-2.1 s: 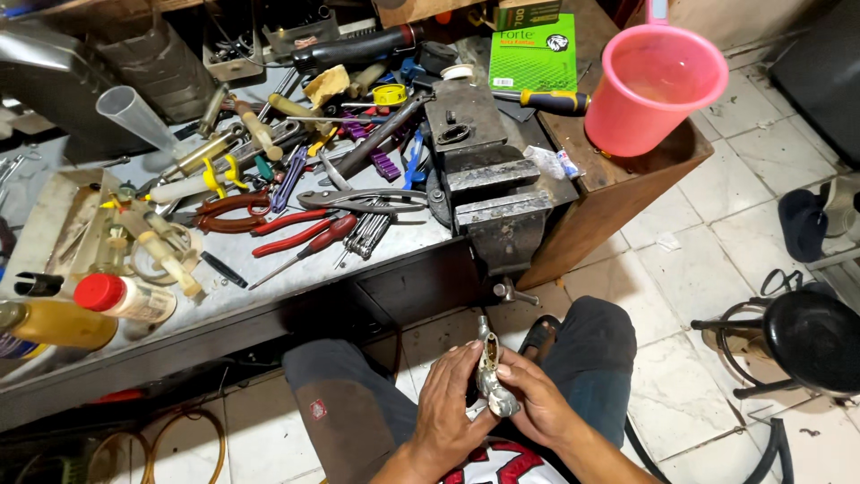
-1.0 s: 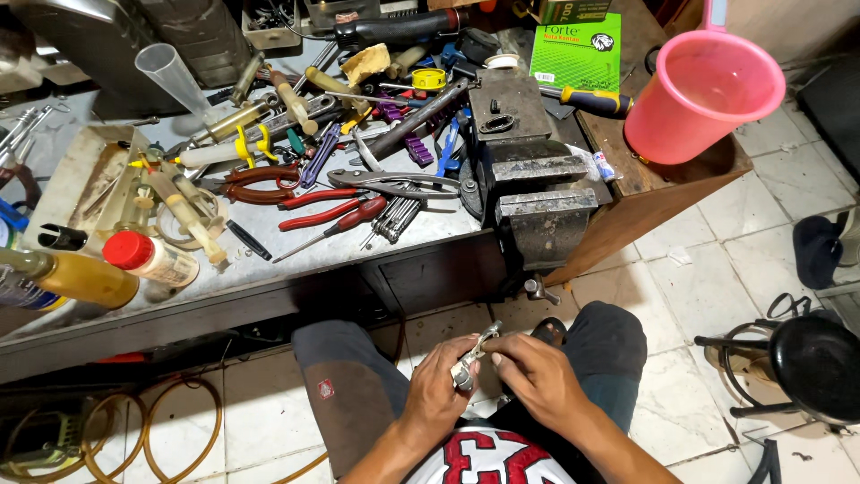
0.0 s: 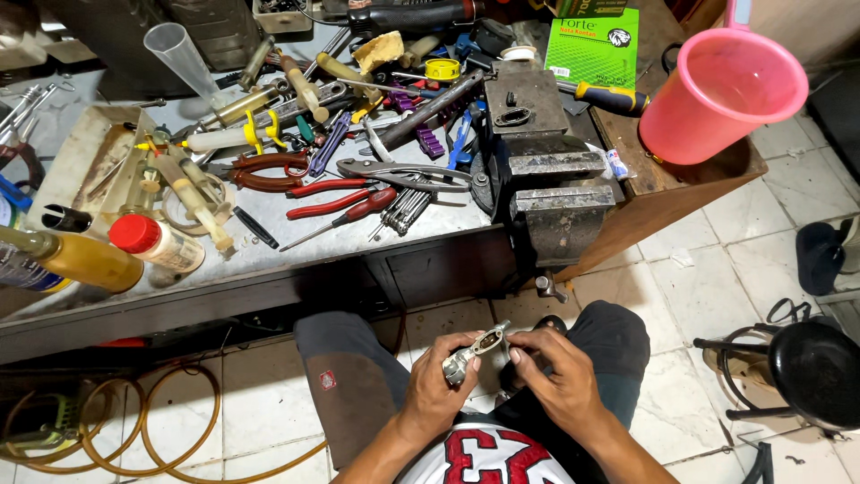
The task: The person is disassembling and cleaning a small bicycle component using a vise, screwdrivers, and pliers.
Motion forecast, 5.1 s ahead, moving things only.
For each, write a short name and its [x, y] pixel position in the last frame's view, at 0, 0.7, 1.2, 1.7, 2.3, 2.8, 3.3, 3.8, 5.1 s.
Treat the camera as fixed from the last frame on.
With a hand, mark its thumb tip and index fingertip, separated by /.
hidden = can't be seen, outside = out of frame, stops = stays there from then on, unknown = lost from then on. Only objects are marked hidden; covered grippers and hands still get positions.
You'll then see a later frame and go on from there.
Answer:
silver bicycle brake lever body: [473, 352] [472, 351] [464, 335] [461, 341] [448, 328] [381, 320] [341, 337] [323, 335] [307, 338]
left hand: [478, 360]/[472, 341] [477, 357]/[475, 341] [441, 329]/[461, 326] [464, 353]/[460, 328] [458, 351]/[445, 319] [386, 334]/[382, 312] [346, 348]/[348, 329] [327, 346]/[329, 329] [311, 346]/[312, 330]
right hand: [516, 355]/[509, 340] [502, 359]/[496, 337] [503, 336]/[496, 324] [491, 334]/[491, 318] [465, 329]/[476, 296] [455, 284]/[458, 290] [442, 165]/[404, 62] [360, 125]/[378, 132] [345, 94]/[359, 95]

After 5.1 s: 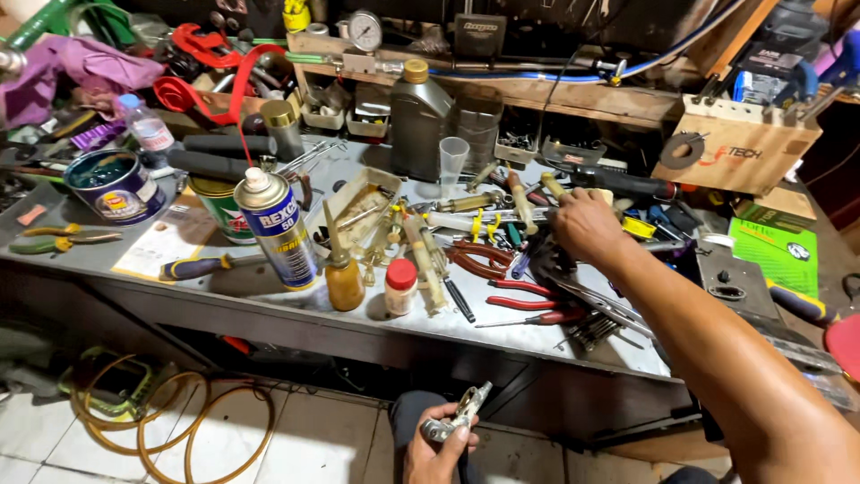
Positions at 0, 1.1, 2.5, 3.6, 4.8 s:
silver bicycle brake lever body: [457, 415] [493, 374] [731, 406] [816, 430] [691, 445]
hex key with red tip: hidden hidden [748, 440] [830, 448] [735, 471]
left hand: [463, 426]/[459, 410] [504, 387]/[494, 368] [749, 425]/[730, 394] [822, 447]/[817, 411] [708, 472]/[687, 428]
right hand: [555, 222]/[564, 227] [589, 236]/[582, 245] [788, 470]/[777, 460] [815, 434]/[801, 438] [720, 467]/outside

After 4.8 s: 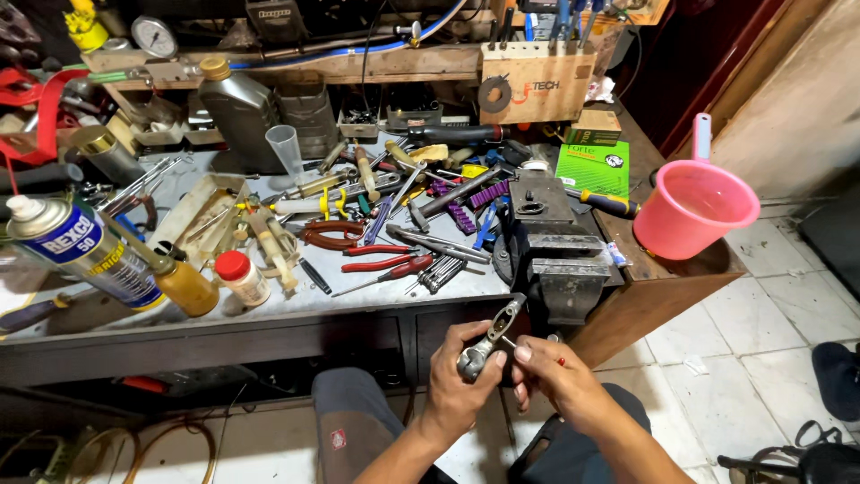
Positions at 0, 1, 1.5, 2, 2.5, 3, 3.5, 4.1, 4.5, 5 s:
silver bicycle brake lever body: [489, 340] [469, 393] [459, 400] [410, 393] [364, 392] [360, 387] [346, 361] [398, 373] [416, 374] [436, 362]
hex key with red tip: [529, 351] [509, 389] [501, 398] [431, 374] [396, 361] [391, 361] [386, 339] [444, 368] [457, 382] [474, 382]
steel slip-joint pliers: [434, 243] [434, 243] [434, 243] [434, 243] [431, 237] [426, 233] [416, 218] [520, 426] [516, 422] [525, 417]
left hand: [501, 357]/[487, 328] [482, 366]/[485, 386] [481, 374]/[474, 397] [424, 371]/[423, 378] [377, 366]/[374, 380] [372, 366]/[371, 377] [365, 338]/[364, 349] [422, 361]/[412, 368] [441, 371]/[423, 379] [460, 364]/[446, 368]
right hand: [517, 351]/[523, 378] [490, 383]/[483, 411] [479, 398]/[470, 421] [441, 370]/[439, 364] [440, 251]/[448, 234] [433, 239]/[447, 235] [418, 247]/[414, 230] [528, 451]/[512, 422] [525, 449]/[515, 419] [546, 436]/[518, 394]

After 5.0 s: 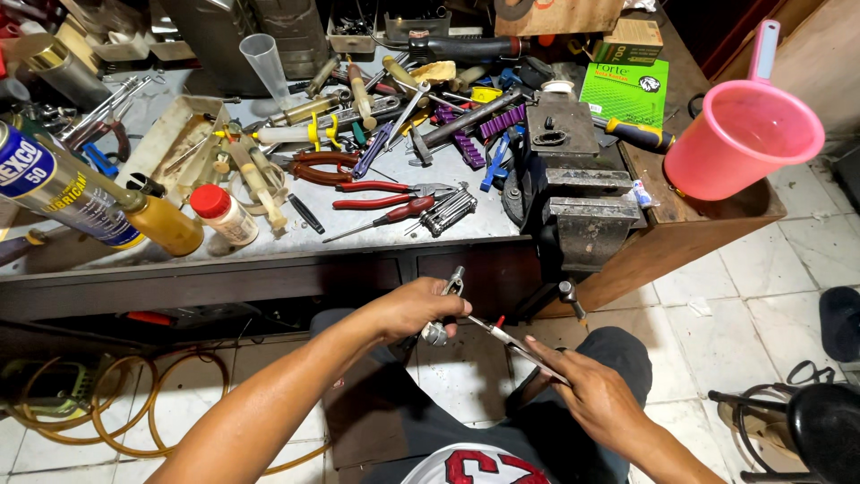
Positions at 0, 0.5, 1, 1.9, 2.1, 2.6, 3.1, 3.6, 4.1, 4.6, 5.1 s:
silver bicycle brake lever body: [445, 307] [446, 307] [445, 305] [452, 310] [453, 311] [453, 315] [452, 320] [450, 323] [444, 332] stops
left hand: [470, 308]/[456, 313] [469, 314]/[452, 318] [467, 311]/[452, 316] [474, 315]/[457, 318] [475, 316]/[457, 319] [467, 272]/[468, 318] [463, 281]/[466, 319] [455, 276]/[461, 316] [446, 291]/[455, 329] stops
right hand: [556, 380]/[530, 339] [538, 385]/[543, 386] [548, 381]/[527, 344] [562, 384]/[528, 343] [560, 385]/[536, 365] [543, 385]/[550, 383] [557, 384]/[565, 370] [567, 379]/[571, 353] [564, 373]/[575, 351] [577, 357]/[573, 334] [566, 394]/[573, 367]

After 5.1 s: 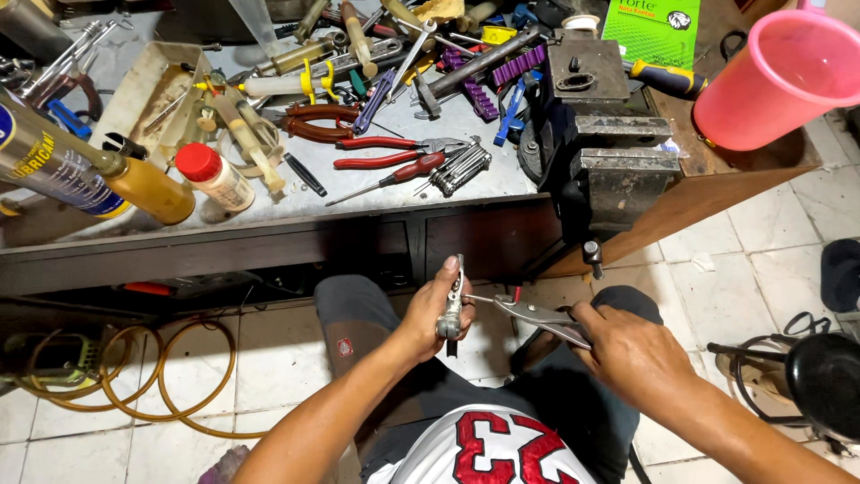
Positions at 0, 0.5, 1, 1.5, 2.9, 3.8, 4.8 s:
hex key with red tip: [493, 300] [492, 304] [491, 305] [497, 323] stops
steel slip-joint pliers: [551, 321] [550, 328] [550, 323] [540, 343] [545, 342] stops
left hand: [451, 258]/[466, 297] [454, 264]/[465, 304] [452, 264]/[465, 302] [482, 309]/[463, 313] [482, 286]/[458, 307] [472, 265]/[462, 312] [469, 273]/[462, 313]
right hand: [579, 354]/[587, 327] [570, 356]/[572, 336] [583, 352]/[591, 325] [570, 363]/[547, 345] [565, 366]/[563, 358] [577, 363]/[576, 343] [568, 358]/[564, 332]

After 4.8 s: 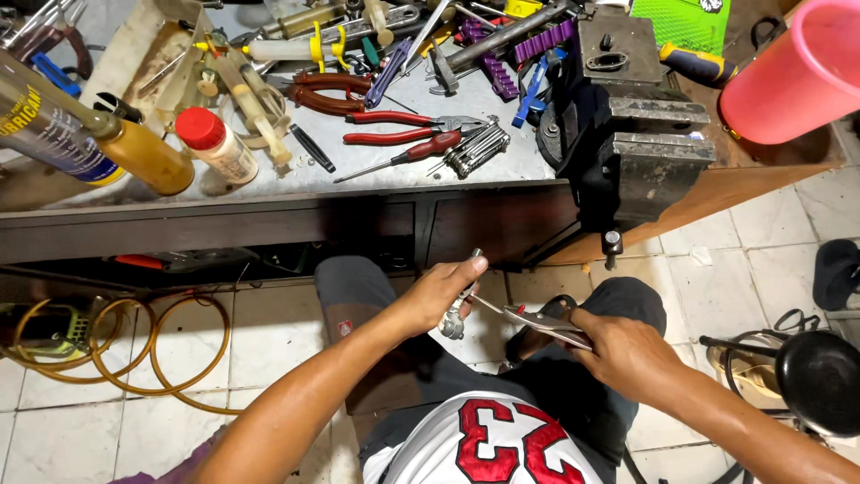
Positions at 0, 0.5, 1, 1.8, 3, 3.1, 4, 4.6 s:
silver bicycle brake lever body: [460, 300] [459, 297] [461, 299] [463, 285] [459, 295] [459, 294] [448, 269] [382, 274]
hex key with red tip: [497, 309] [497, 304] [500, 305] [500, 289] [498, 292] [498, 290] [487, 266] [426, 262]
steel slip-joint pliers: [555, 328] [557, 322] [560, 322] [561, 303] [558, 303] [558, 302] [552, 277] [526, 245]
left hand: [482, 261]/[472, 301] [480, 255]/[473, 295] [483, 255]/[475, 298] [479, 241]/[477, 284] [474, 248]/[473, 291] [475, 246]/[473, 289] [450, 221]/[469, 255] [374, 224]/[397, 259]
right hand: [575, 350]/[572, 324] [584, 344]/[582, 323] [592, 345]/[586, 326] [587, 325]/[587, 312] [592, 322]/[590, 302] [593, 321]/[587, 294] [598, 282]/[594, 279] [534, 278]/[530, 229]

